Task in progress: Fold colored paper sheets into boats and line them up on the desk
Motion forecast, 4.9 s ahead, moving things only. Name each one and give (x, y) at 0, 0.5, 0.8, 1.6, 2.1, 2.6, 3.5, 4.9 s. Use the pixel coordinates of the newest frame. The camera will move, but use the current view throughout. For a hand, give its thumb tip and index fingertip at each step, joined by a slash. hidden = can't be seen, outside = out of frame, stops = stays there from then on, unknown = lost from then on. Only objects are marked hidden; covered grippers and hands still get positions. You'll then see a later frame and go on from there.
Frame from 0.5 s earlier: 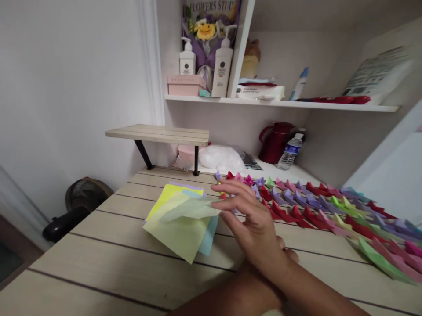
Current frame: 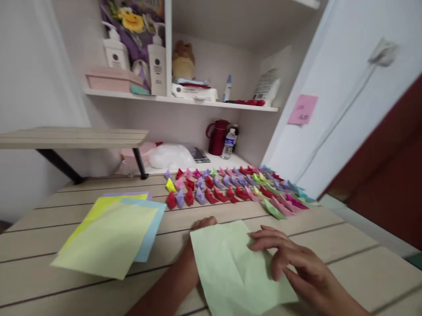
light green paper sheet: (236, 268) (256, 281) (273, 287) outside outside outside outside outside
left hand: (222, 220)/(219, 215) (212, 221)/(220, 220) (216, 229)/(227, 226) outside/(256, 298) outside/(228, 272) outside outside outside
right hand: (274, 267)/(277, 285) (289, 295)/(266, 261) (300, 312)/(273, 279) outside (280, 301)/(268, 254) outside outside outside

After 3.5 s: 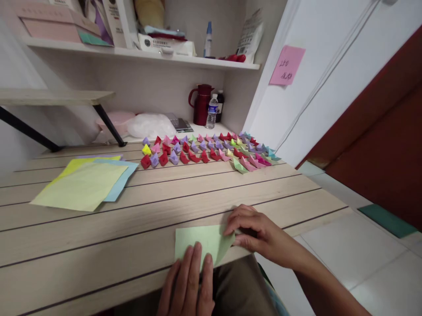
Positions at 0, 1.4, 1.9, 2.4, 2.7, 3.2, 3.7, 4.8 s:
light green paper sheet: (203, 243) (204, 239) (230, 264) (229, 248) (218, 245) (220, 265) (204, 243) (200, 240)
left hand: (206, 286)/(209, 258) (204, 271)/(216, 254) unknown
right hand: (232, 243)/(227, 241) (237, 258)/(220, 235) (238, 246)/(240, 248) (212, 231)/(208, 234) (206, 230)/(188, 214) (234, 253)/(213, 238) (222, 247)/(218, 242) (210, 232)/(215, 231)

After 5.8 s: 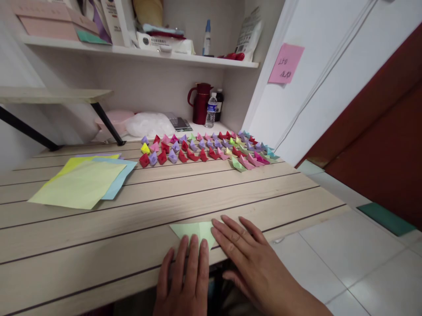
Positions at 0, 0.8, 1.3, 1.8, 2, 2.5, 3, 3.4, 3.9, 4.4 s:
light green paper sheet: (199, 233) (197, 254) (189, 175) (192, 176) (192, 175) (190, 176) stops
left hand: (201, 271)/(206, 245) (184, 222)/(183, 223) (188, 173)/(187, 168) (190, 173)/(189, 169) (189, 171)/(190, 169) (187, 166)/(195, 165) (184, 167)/(191, 166) (185, 167)/(191, 169) stops
right hand: (227, 264)/(209, 235) (240, 195)/(239, 207) (205, 153)/(192, 166) (191, 166)/(198, 173) (192, 165)/(200, 173) (207, 150)/(196, 163) (198, 159)/(193, 161) (199, 156)/(195, 159) (202, 154)/(198, 161) (200, 161)/(195, 159)

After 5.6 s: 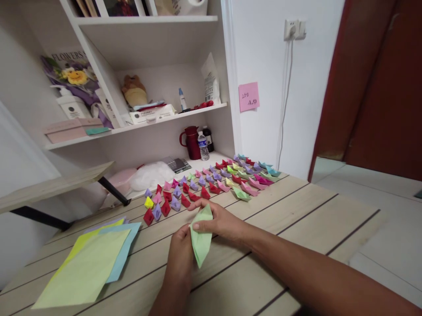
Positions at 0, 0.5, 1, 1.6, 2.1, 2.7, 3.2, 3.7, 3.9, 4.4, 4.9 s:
light green paper sheet: (201, 235) (202, 229) (206, 237) (214, 248) (223, 250) (226, 251) (233, 291) outside outside outside outside
left hand: (206, 224)/(204, 221) (196, 216)/(201, 215) (194, 216)/(203, 233) (198, 232)/(197, 230) (204, 242)/(201, 235) (209, 241)/(203, 235) (214, 287)/(217, 260) outside/(225, 315) outside outside outside
right hand: (194, 229)/(193, 212) (199, 231)/(192, 213) (198, 232)/(198, 222) (212, 240)/(205, 235) (216, 245)/(208, 240) (237, 253)/(225, 245) outside/(230, 287) outside/(246, 314) outside outside outside

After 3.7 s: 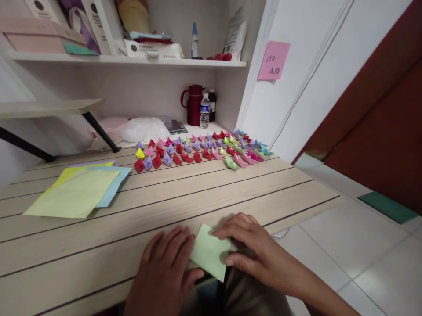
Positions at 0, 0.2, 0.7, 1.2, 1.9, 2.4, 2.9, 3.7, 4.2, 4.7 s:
light green paper sheet: (211, 251) (211, 251) (209, 250) (212, 252) (213, 251) (214, 251) (212, 245) (214, 255) (211, 261) (207, 267)
left hand: (199, 268)/(197, 239) (198, 268)/(200, 241) (199, 261)/(197, 242) (202, 270)/(197, 245) (207, 264)/(206, 236) (197, 250)/(201, 244) (206, 264)/(214, 244) (190, 270)/(202, 256) unknown
right hand: (225, 266)/(214, 239) (226, 284)/(213, 246) (224, 251)/(216, 245) (223, 254)/(216, 245) (225, 249)/(217, 243) (219, 237)/(219, 237) (216, 234)/(206, 212) (232, 260)/(213, 245) unknown

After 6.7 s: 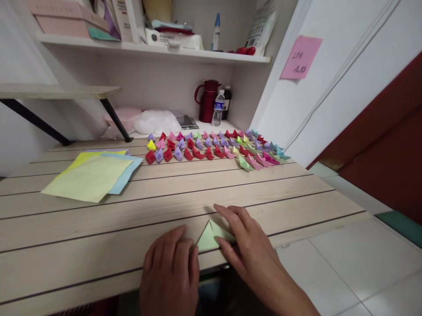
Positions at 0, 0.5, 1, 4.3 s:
light green paper sheet: (212, 237) (219, 233) (212, 233) (224, 290)
left hand: (192, 251)/(193, 243) (206, 263)/(219, 239) (205, 262)/(217, 239) unknown
right hand: (224, 236)/(215, 209) (242, 233)/(229, 214) (231, 255)/(219, 229) (217, 265)/(237, 290)

